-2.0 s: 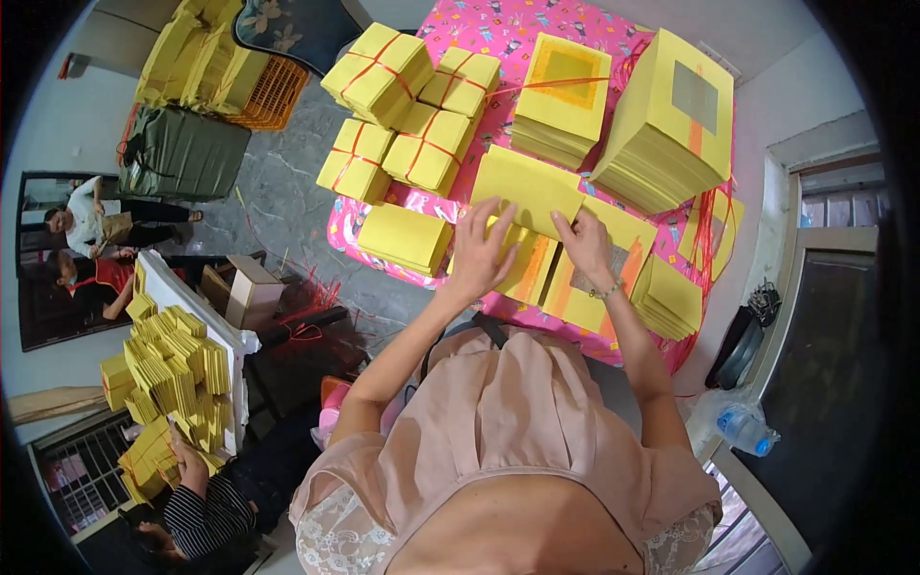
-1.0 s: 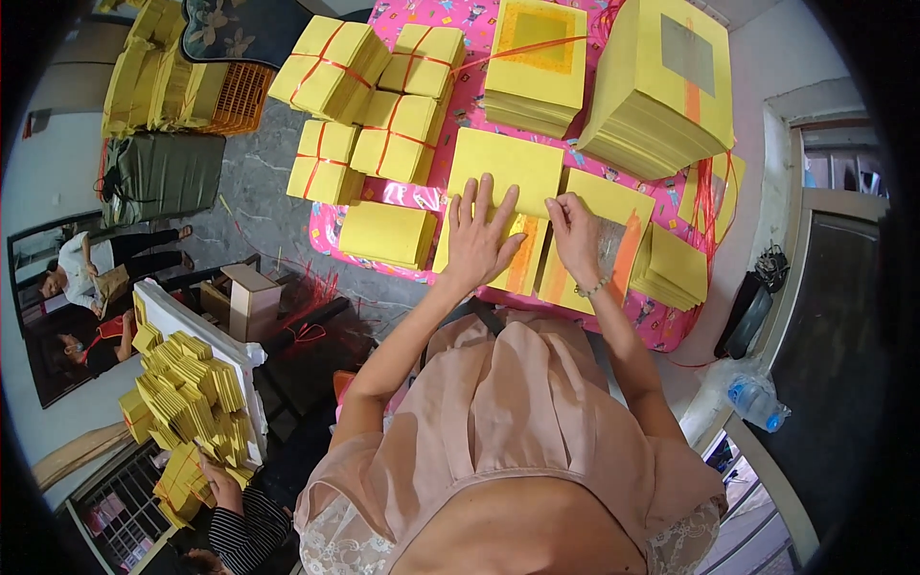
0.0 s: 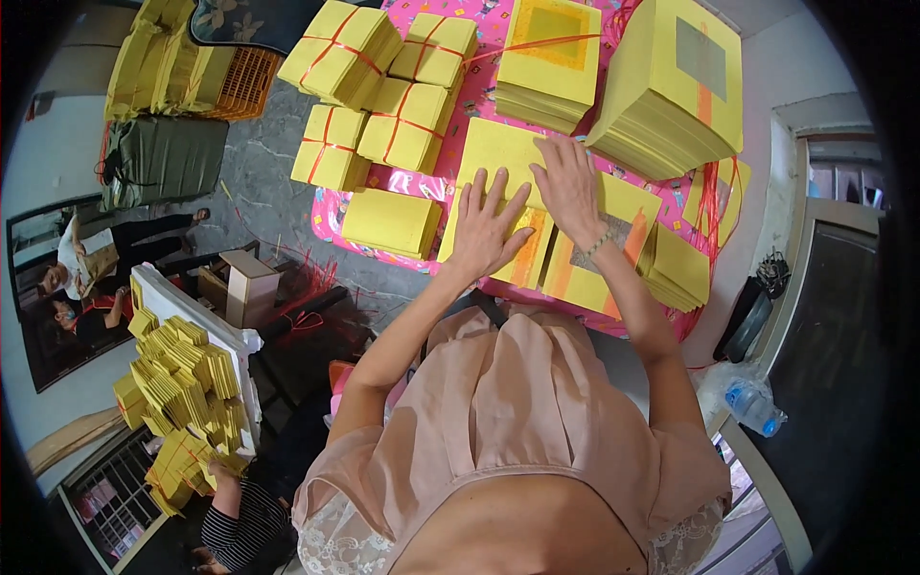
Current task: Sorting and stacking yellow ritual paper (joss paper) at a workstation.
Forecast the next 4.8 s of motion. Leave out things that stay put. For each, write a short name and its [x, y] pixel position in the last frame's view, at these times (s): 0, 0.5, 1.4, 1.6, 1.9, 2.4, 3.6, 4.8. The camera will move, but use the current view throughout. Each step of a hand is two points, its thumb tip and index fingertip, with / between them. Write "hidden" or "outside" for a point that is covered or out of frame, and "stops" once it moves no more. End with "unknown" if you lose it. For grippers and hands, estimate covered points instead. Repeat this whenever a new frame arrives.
yellow joss paper with gold foil: [510, 162] [516, 163] [519, 161] [520, 159] [520, 158] [519, 159] [386, 209] [407, 214]
right hand: [536, 164]/[540, 141] [532, 203]/[538, 199] [524, 202]/[536, 199] [524, 202]/[536, 199] [525, 202]/[536, 199] [529, 205]/[539, 179] [419, 197]/[423, 174] [442, 207]/[442, 184]

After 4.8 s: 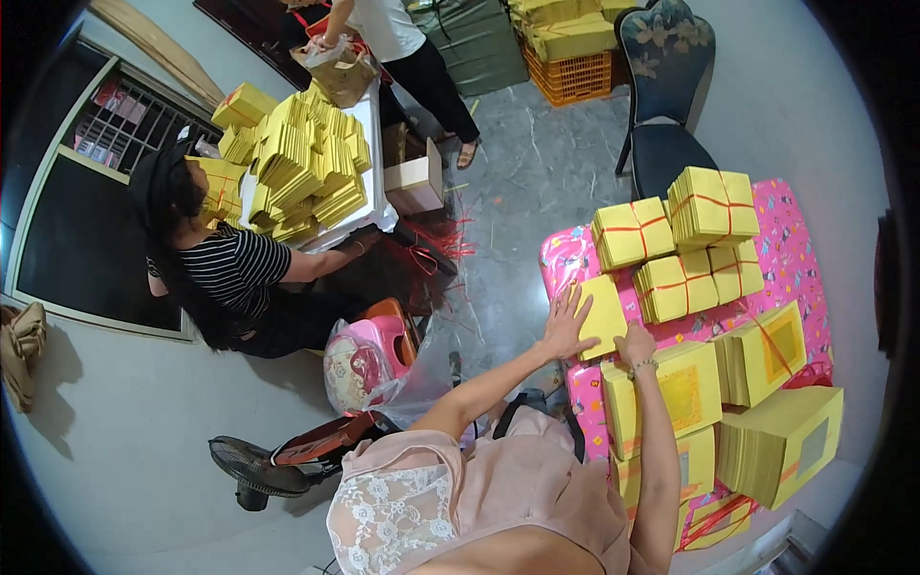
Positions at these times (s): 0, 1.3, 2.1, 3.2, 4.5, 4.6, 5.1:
left hand: [597, 344]/[589, 294] [613, 339]/[626, 308] [612, 413]/[623, 407] [609, 412]/[624, 405] [625, 408]/[629, 396] [624, 408]/[628, 397] [623, 415]/[629, 400]
right hand: [616, 340]/[633, 329] [620, 445]/[653, 430] [627, 446]/[631, 447] [630, 444]/[633, 444] [618, 448]/[635, 448] [619, 448]/[634, 448] [629, 446]/[639, 451]

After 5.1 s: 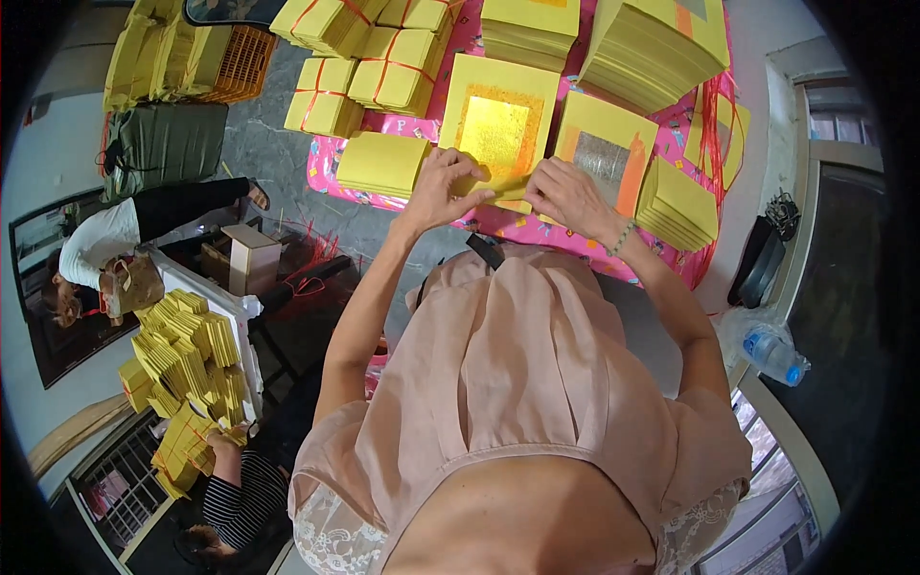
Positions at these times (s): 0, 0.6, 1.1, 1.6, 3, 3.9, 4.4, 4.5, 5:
yellow joss paper with gold foil: [496, 131] [499, 118] [505, 95] [497, 94] [507, 92] [517, 95] [508, 89] [504, 89] [461, 73]
left hand: [489, 192]/[479, 177] [496, 176]/[491, 150] [523, 152]/[521, 107] [524, 153]/[521, 104] [548, 154]/[535, 101] [531, 153]/[523, 98] [497, 140]/[489, 90] [489, 127]/[475, 83] [471, 89]/[446, 87]
right hand: [529, 201]/[541, 193] [518, 167]/[527, 148] [539, 92]/[552, 91] [513, 77]/[520, 58] [537, 127]/[550, 126] [539, 128]/[548, 126] [517, 133]/[523, 113] [518, 134]/[522, 121] [488, 113]/[489, 96]

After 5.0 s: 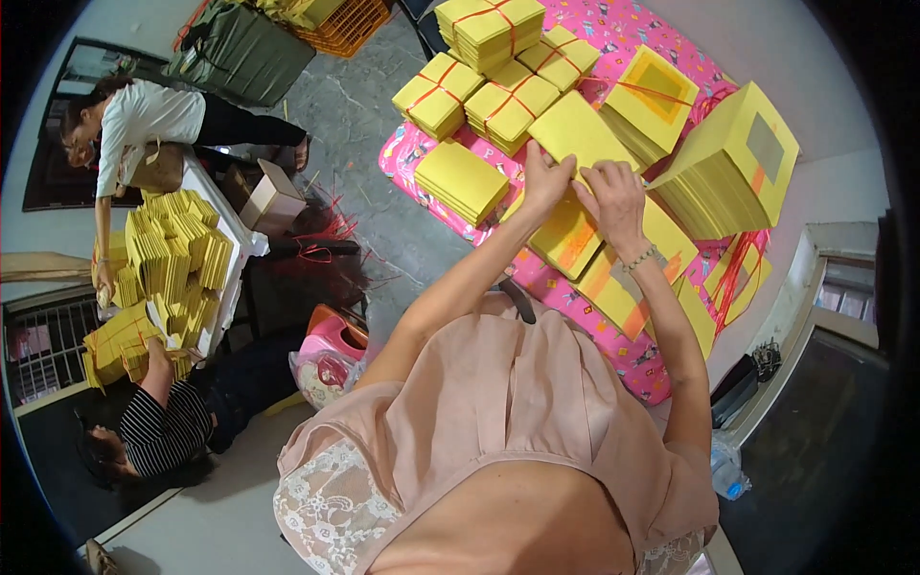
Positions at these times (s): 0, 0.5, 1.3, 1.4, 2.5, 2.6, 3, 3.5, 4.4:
yellow joss paper with gold foil: [582, 141] [452, 164] [457, 177] [453, 178] [465, 180] [466, 175] stops
left hand: [572, 156]/[552, 143] [451, 176]/[439, 172] [460, 198]/[408, 172] [459, 199]/[407, 170] [455, 198]/[428, 162] [454, 195]/[423, 150] [459, 178]/[439, 139] [526, 250]/[540, 228] [542, 229]/[552, 205]
right hand: [581, 182]/[589, 170] [489, 165]/[500, 149] [490, 185]/[511, 163] [488, 183]/[511, 162] [473, 220]/[492, 229] [462, 238]/[464, 230] [564, 271]/[574, 250] [566, 268]/[571, 258] [591, 228]/[597, 233]

